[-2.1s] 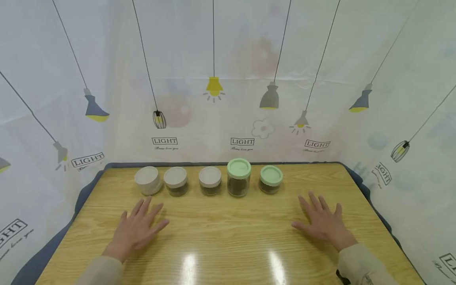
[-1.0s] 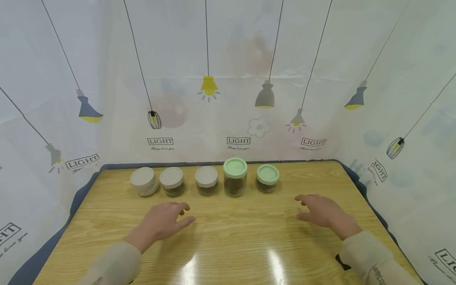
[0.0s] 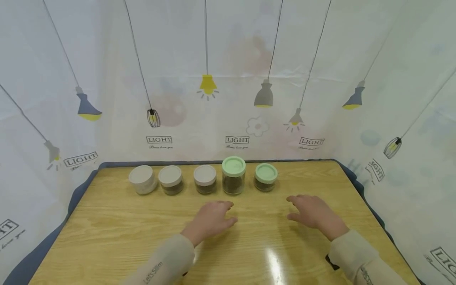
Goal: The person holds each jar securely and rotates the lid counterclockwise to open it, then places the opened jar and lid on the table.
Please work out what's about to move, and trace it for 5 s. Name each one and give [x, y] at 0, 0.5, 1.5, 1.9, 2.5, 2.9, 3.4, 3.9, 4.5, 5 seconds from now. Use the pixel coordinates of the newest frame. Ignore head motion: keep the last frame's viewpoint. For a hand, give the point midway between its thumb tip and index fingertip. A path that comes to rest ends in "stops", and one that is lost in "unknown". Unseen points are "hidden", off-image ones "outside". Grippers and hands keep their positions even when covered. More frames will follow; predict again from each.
short clear jar with dark contents: [265, 183] [265, 183] [265, 183] [265, 183] [265, 182] [268, 185] [270, 189] [270, 197] [255, 214] [253, 220]
mint green lid of the short jar: [266, 173] [266, 173] [266, 173] [266, 173] [266, 172] [269, 175] [271, 179] [272, 186] [257, 204] [254, 210]
left hand: [235, 209] [252, 204] [262, 188] [261, 184] [262, 177] [266, 179] [269, 183] [269, 189] [257, 205] [255, 210]
right hand: [286, 206] [284, 207] [286, 207] [286, 206] [285, 201] [286, 202] [286, 203] [286, 204] [280, 204] [274, 204]

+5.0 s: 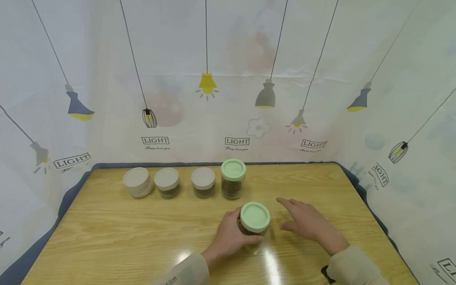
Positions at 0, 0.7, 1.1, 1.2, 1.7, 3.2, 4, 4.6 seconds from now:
right hand: [276, 209] [253, 212] [247, 213] [247, 212] [246, 215] [246, 202] [244, 212] [241, 214]

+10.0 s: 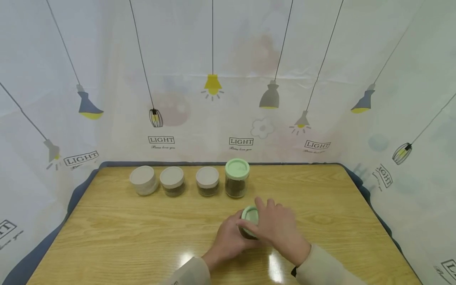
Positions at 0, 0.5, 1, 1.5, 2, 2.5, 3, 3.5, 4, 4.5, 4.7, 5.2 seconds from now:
right hand: [248, 209] [247, 216] [246, 220] [248, 207] [246, 213] [245, 217] [247, 220] [245, 207] [248, 215] [250, 218] stops

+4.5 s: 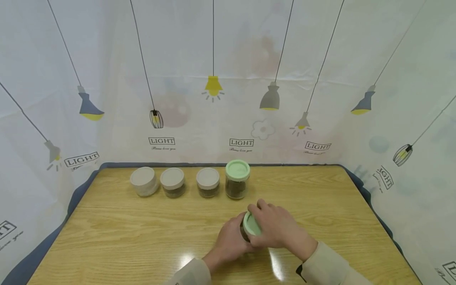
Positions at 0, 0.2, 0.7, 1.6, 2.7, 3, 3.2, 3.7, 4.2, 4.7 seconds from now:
short clear jar with dark contents: [252, 230] [251, 231] [251, 231] [252, 230] [256, 218] [261, 213] [265, 210] [273, 207] stops
mint green lid of the short jar: [256, 223] [257, 224] [256, 224] [264, 216] [291, 225] [296, 231] [298, 233] [302, 233] [305, 232] [300, 238]
left hand: [257, 223] [256, 223] [256, 224] [259, 222] [258, 213] [261, 209] [266, 206] [273, 204] stops
right hand: [250, 220] [250, 221] [249, 220] [256, 211] [281, 221] [285, 227] [287, 229] [292, 228] [296, 225] [292, 230]

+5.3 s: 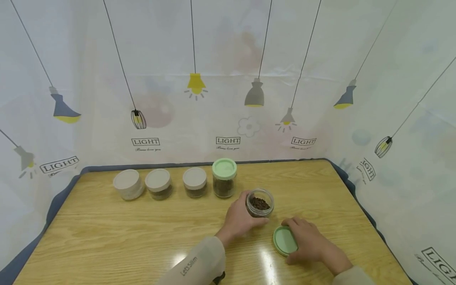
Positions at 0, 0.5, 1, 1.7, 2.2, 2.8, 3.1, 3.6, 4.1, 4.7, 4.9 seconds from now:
short clear jar with dark contents: [259, 204] [262, 204] [274, 207] [281, 210] stops
left hand: [260, 202] [262, 200] [272, 203] [280, 207] [276, 206] [265, 210] [254, 211] [229, 203] [219, 193] [222, 186] [222, 182]
right hand: [281, 237] [282, 232] [290, 221] [292, 217] [290, 215] [283, 208] [274, 203] [251, 203] [244, 207] stops

